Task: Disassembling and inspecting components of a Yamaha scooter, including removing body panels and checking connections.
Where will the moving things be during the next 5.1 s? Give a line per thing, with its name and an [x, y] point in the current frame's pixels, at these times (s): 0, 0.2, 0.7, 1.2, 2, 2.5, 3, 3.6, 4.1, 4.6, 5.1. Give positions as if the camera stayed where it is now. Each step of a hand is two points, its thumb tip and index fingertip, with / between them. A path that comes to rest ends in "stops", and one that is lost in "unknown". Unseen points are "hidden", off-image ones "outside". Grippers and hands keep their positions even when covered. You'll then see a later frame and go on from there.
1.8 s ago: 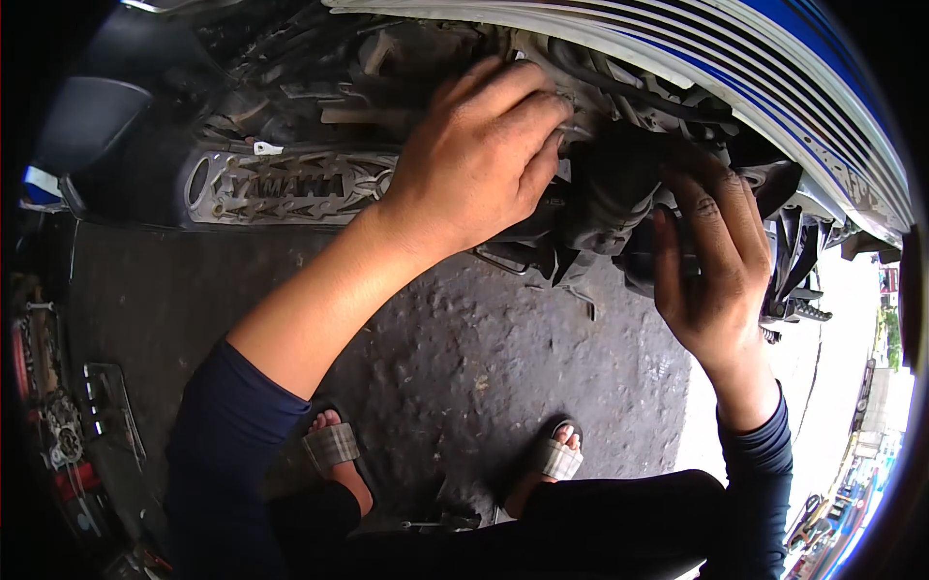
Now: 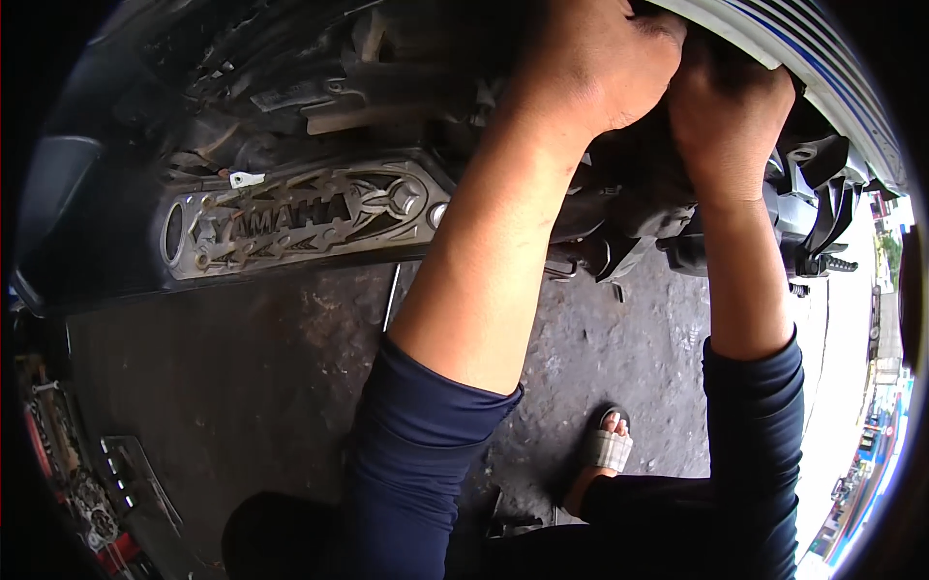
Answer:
left hand: [696, 2]/outside [647, 3]/outside [595, 12]/outside [625, 67]/[622, 52] [646, 72]/[643, 60] [637, 74]/[638, 60] [600, 116]/[606, 103] [572, 119]/[555, 77] [564, 124]/[549, 92] [576, 115]/[561, 74] [575, 111]/[562, 77]
right hand: [702, 41]/[715, 33] [698, 27]/[701, 20] outside outside outside outside [667, 40]/[659, 39] [797, 445]/[757, 447] [800, 457]/[760, 452] [794, 463]/[751, 463] [803, 462]/[763, 464]

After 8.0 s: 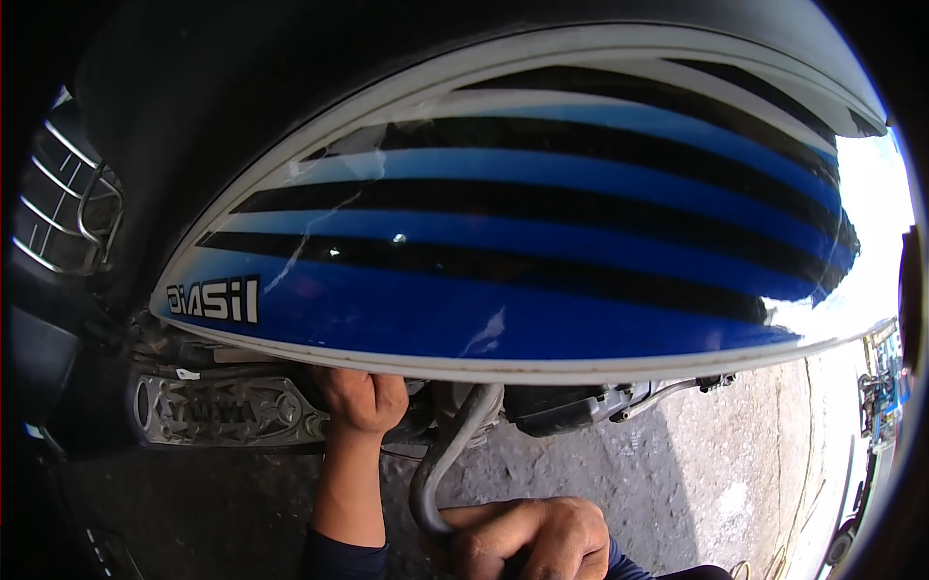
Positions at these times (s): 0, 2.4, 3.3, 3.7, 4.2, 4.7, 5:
curved dark gray rubber hose: [424, 483] hidden [404, 454] [429, 465] [416, 478] stops
left hand: [382, 348]/[372, 314] [387, 351]/[363, 316] [392, 331]/[381, 289] [393, 333]/[382, 297] [392, 351]/[379, 317] [398, 355]/[374, 316] [400, 350]/[380, 314]

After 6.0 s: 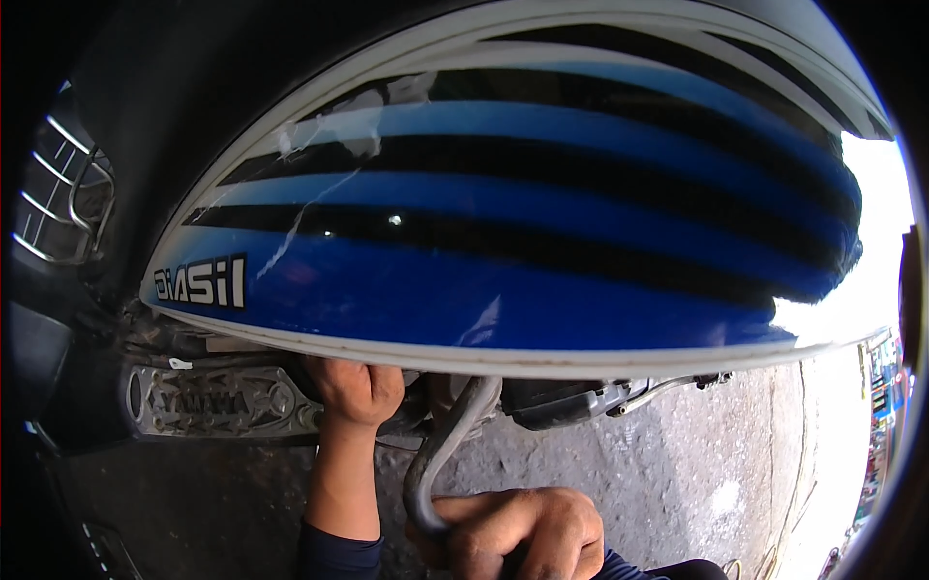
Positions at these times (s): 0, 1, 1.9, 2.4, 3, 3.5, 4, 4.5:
left hand: [386, 338]/[377, 311] [389, 348]/[352, 307] [389, 356]/[348, 306] [390, 344]/[374, 309] [406, 309]/[407, 285] [399, 296]/[398, 274] [407, 302]/[405, 272] [407, 305]/[406, 275]

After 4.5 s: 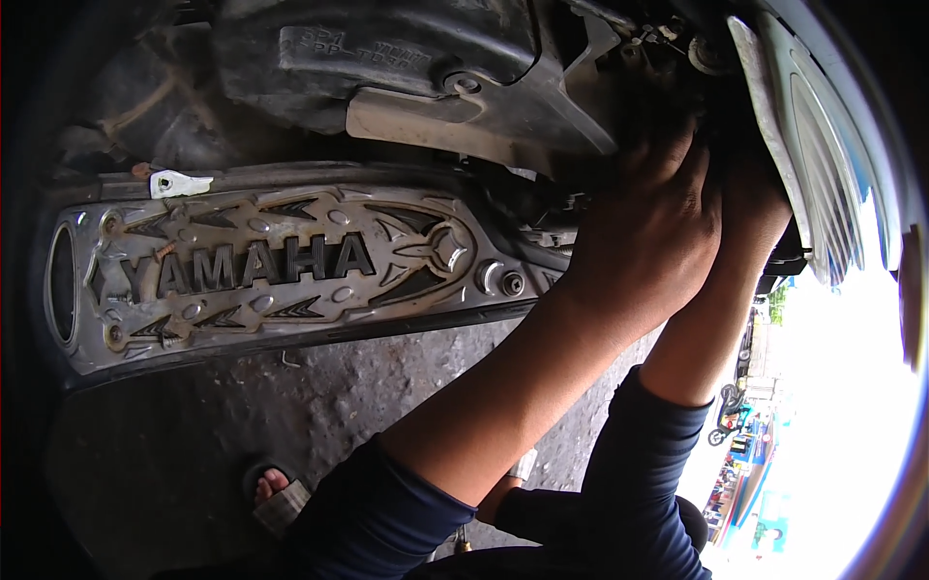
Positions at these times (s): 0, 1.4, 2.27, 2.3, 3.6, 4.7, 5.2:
ribbed gray air intake duct: hidden hidden hidden hidden [707, 236] [755, 213] [755, 213]
left hand: [693, 208]/[695, 182] [718, 222]/[708, 198] [699, 187]/[701, 168] [695, 181]/[697, 161] [675, 272]/[673, 213] [673, 390]/[626, 174] [682, 177]/[641, 63]
right hand: [741, 120]/[737, 96] [765, 133]/[757, 101] [715, 130]/[721, 112] [718, 140]/[723, 120] [686, 348]/[698, 335] [710, 367]/[735, 304] [724, 244]/[781, 214]

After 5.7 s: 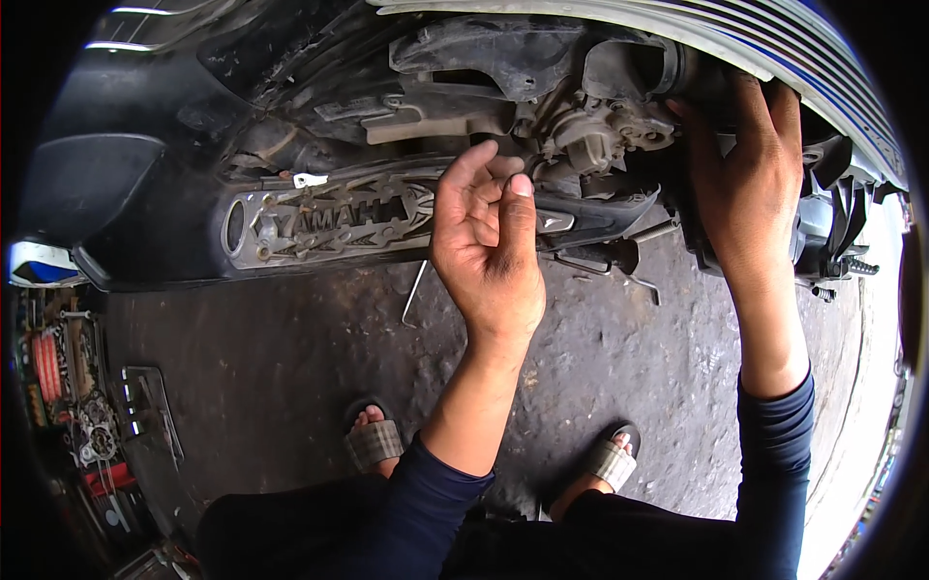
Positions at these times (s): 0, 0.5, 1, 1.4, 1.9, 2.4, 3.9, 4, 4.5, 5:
left hand: [523, 178]/[495, 140] [333, 146]/[301, 140] [341, 133]/[313, 117] [339, 125]/[310, 116] [346, 108]/[293, 117] [428, 38]/[387, 47] [507, 288]/[500, 273] [393, 249]/[392, 228] [309, 201]/[312, 188] [335, 209]/[327, 155]
right hand: [691, 104]/[717, 53] [695, 115]/[721, 56] [604, 208]/[582, 144] [593, 298]/[595, 273] [626, 343]/[635, 332] [625, 365]/[639, 362] [681, 268]/[696, 218] [684, 282]/[695, 247] [550, 257]/[552, 230] [548, 256]/[551, 239]

